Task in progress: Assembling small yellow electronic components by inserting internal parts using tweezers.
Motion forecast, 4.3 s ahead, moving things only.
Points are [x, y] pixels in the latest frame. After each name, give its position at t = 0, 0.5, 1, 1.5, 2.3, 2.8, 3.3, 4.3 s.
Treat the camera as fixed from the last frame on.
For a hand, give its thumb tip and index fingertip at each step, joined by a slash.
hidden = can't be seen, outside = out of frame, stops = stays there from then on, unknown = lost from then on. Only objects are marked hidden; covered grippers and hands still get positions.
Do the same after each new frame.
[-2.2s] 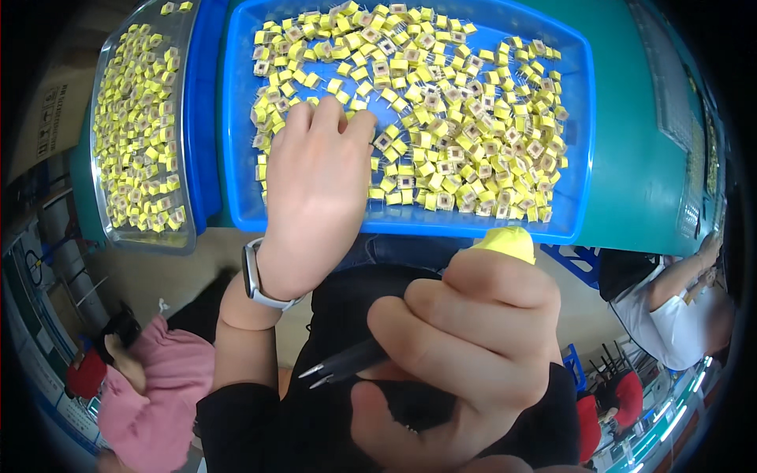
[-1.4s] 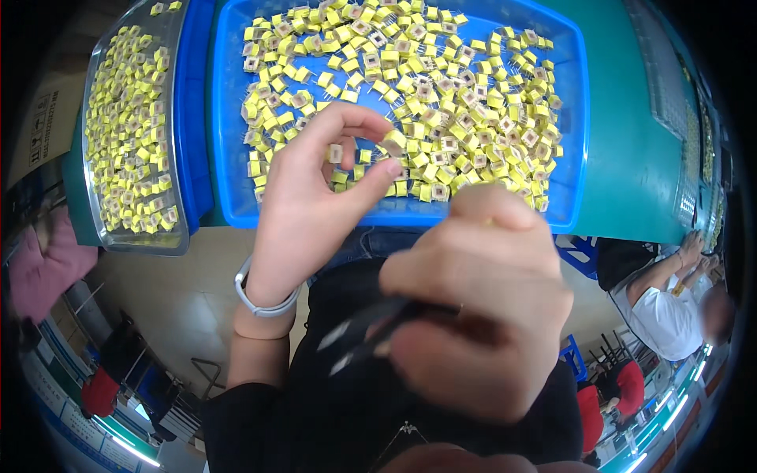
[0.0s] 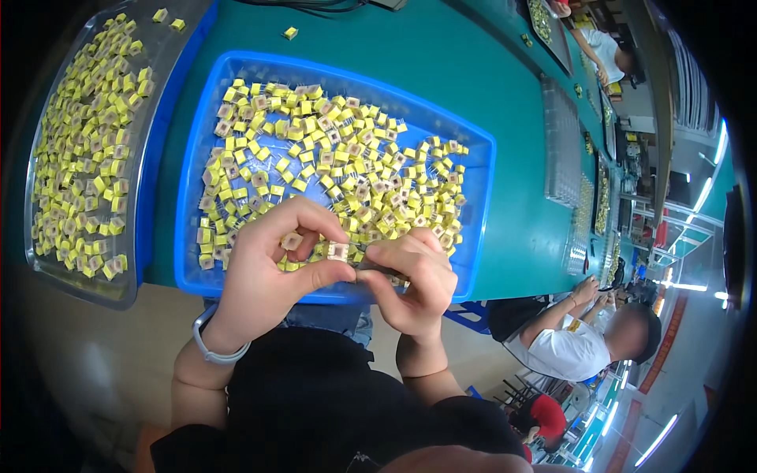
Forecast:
black tweezers with yellow taped handle: [388, 270] [384, 261] [382, 259] [384, 262] [386, 250] [382, 245] [368, 248] [359, 251]
small yellow component: [338, 252] [336, 252] [339, 254] [339, 253] [333, 249] [332, 233] [336, 240] [328, 244]
small yellow component: [291, 241] [290, 245] [291, 243] [290, 240] [284, 237] [280, 227] [283, 230] hidden
left hand: [352, 277]/[335, 242] [352, 279]/[337, 245] [353, 283]/[335, 245] [352, 284]/[327, 239] [348, 272]/[320, 235] [345, 257]/[321, 216] [347, 263]/[326, 227] [319, 228]/[335, 245]
right hand: [356, 270]/[375, 256] [357, 266]/[369, 233] [356, 264]/[368, 230] [361, 265]/[368, 231] [368, 254]/[376, 222] [368, 249]/[377, 224] [364, 252]/[367, 234] [356, 259]/[361, 234]

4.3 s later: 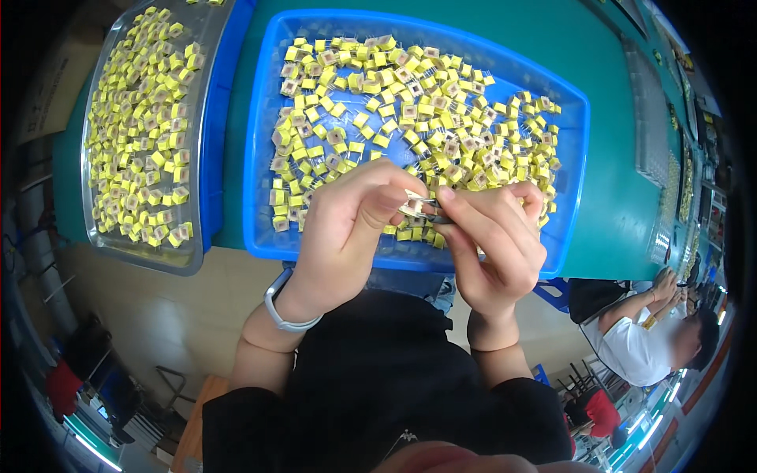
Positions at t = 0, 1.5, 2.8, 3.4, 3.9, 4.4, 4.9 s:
black tweezers with yellow taped handle: [447, 214] [444, 210] [438, 215] [437, 215] [483, 214] [472, 215] [445, 207]
small yellow component: [413, 205] [406, 178] hidden hidden hidden hidden hidden
small yellow component: hidden [378, 168] [404, 208] [403, 212] [384, 207] [367, 202] [370, 191]
left hand: [402, 186]/[421, 205] [399, 178]/[409, 154] [385, 144]/[410, 217] [384, 144]/[402, 226] [394, 209]/[388, 192] [406, 203]/[407, 184] [408, 193]/[415, 172]
right hand: [443, 222]/[449, 195] [440, 220]/[444, 184] [439, 222]/[440, 195] [440, 224]/[441, 196] [463, 218]/[478, 180] [462, 219]/[477, 182] [446, 215]/[452, 188]

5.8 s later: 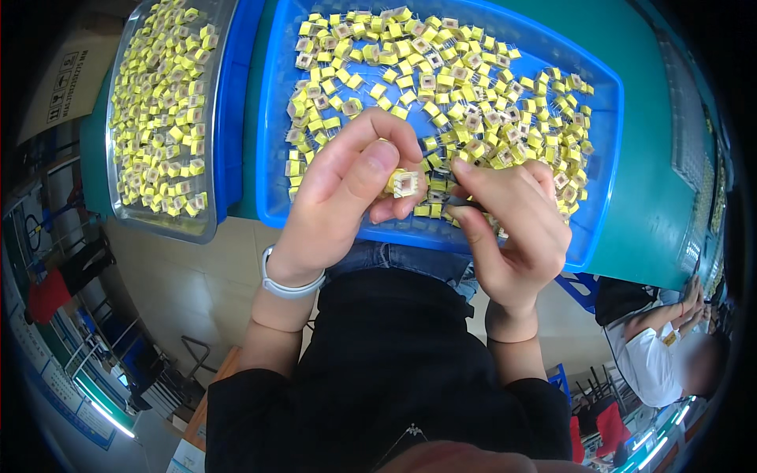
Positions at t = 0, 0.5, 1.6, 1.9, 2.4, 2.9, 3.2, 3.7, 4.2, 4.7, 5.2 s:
black tweezers with yellow taped handle: [464, 200] [472, 204] [637, 349] [670, 385] hidden outside outside outside outside outside [640, 383]
small yellow component: [405, 183] [361, 169] hidden hidden hidden hidden hidden hidden hidden hidden hidden
left hand: [389, 137]/[408, 155] [333, 134]/[370, 154] unknown
right hand: [455, 205]/[457, 169] [454, 205]/[458, 170] [670, 423]/[672, 386] [667, 432]/[670, 419] unknown

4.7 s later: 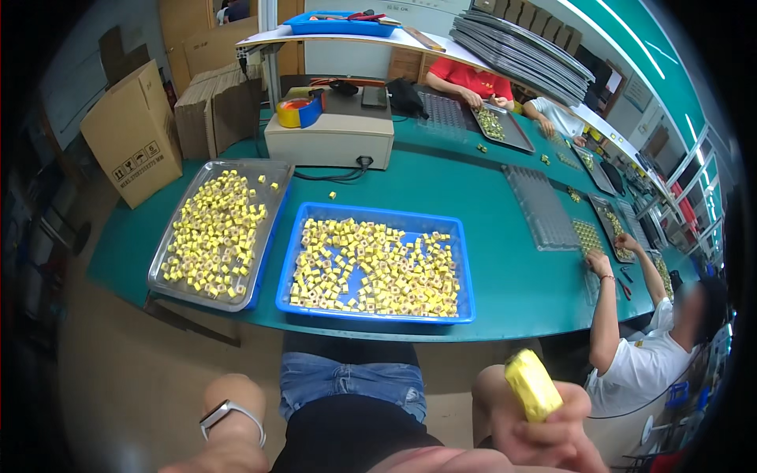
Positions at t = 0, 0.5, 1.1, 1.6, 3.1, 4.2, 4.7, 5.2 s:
black tweezers with yellow taped handle: [536, 390] [495, 281] [466, 258] [463, 255] [468, 228] [424, 222] [412, 215] [420, 223]
small yellow component: hidden hidden hidden hidden hidden [397, 249] [392, 228] [391, 206]
right hand: [557, 466]/outside [502, 255]/[498, 229] [465, 232]/[457, 224] [459, 233]/[450, 225] [468, 224]/[456, 227] [429, 220]/[418, 224] [415, 216]/[406, 216] [415, 228]/[413, 216]

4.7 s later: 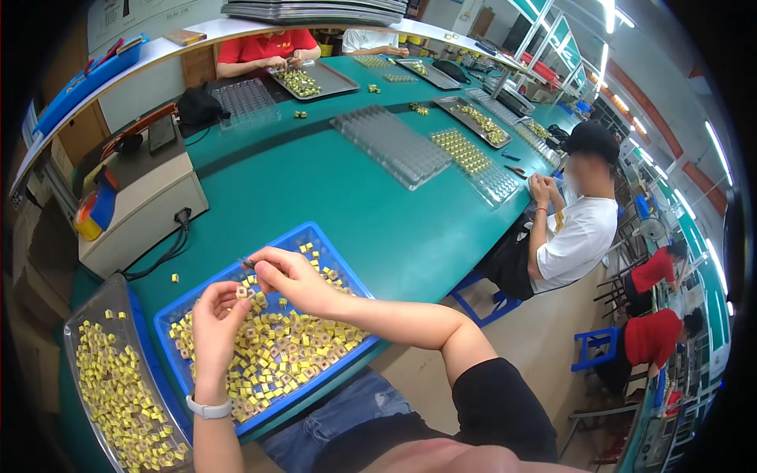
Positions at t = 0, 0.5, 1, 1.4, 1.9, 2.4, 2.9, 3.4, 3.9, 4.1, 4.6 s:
black tweezers with yellow taped handle: [251, 266] [265, 269] [271, 272] [272, 275] [273, 283] [273, 284] [276, 269] [274, 259] [282, 262] [273, 276] [273, 281]
small yellow component: [242, 291] [224, 275] [237, 279] [229, 283] [234, 292] [235, 293] [232, 306] hidden hidden hidden hidden
left hand: [247, 301]/[241, 289] [226, 283]/[226, 264] [237, 288]/[239, 270] [219, 283]/[231, 270] [216, 282]/[237, 286] [219, 282]/[239, 288] [226, 278]/[245, 289] [283, 304]/[283, 300] [225, 285]/[233, 275] [220, 291]/[224, 276] [238, 294]/[234, 279]
right hand: [254, 266]/[246, 269] [263, 278]/[253, 265] [261, 283]/[250, 266] [262, 285]/[251, 270] [260, 292]/[252, 279] [262, 294]/[253, 282] [265, 279]/[255, 264] [268, 266]/[261, 248] [269, 271]/[261, 254] [262, 285]/[252, 269] [262, 292]/[255, 277]

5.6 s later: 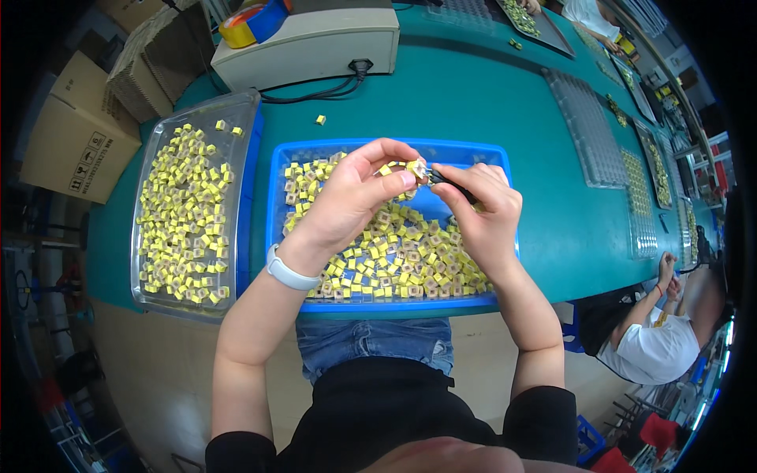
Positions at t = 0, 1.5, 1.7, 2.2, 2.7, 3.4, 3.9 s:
black tweezers with yellow taped handle: [455, 187] [455, 195] [451, 197] [448, 181] [441, 190] [439, 176] [440, 183]
small yellow component: [418, 170] [361, 168] [366, 174] hidden hidden [383, 165] [389, 169]
small yellow component: hidden hidden hidden [413, 186] [410, 175] [405, 159] [411, 168]
left hand: [411, 175]/[416, 156] [365, 140]/[381, 152] [373, 147]/[390, 150] [395, 172]/[411, 181] [401, 176]/[419, 175] [396, 163]/[406, 148] [402, 170]/[411, 154]
right hand: [436, 188]/[440, 169] [451, 199]/[455, 191] [455, 202]/[457, 194] [420, 188]/[422, 182] [413, 190]/[418, 179] [432, 183]/[435, 161] [430, 191]/[429, 163]

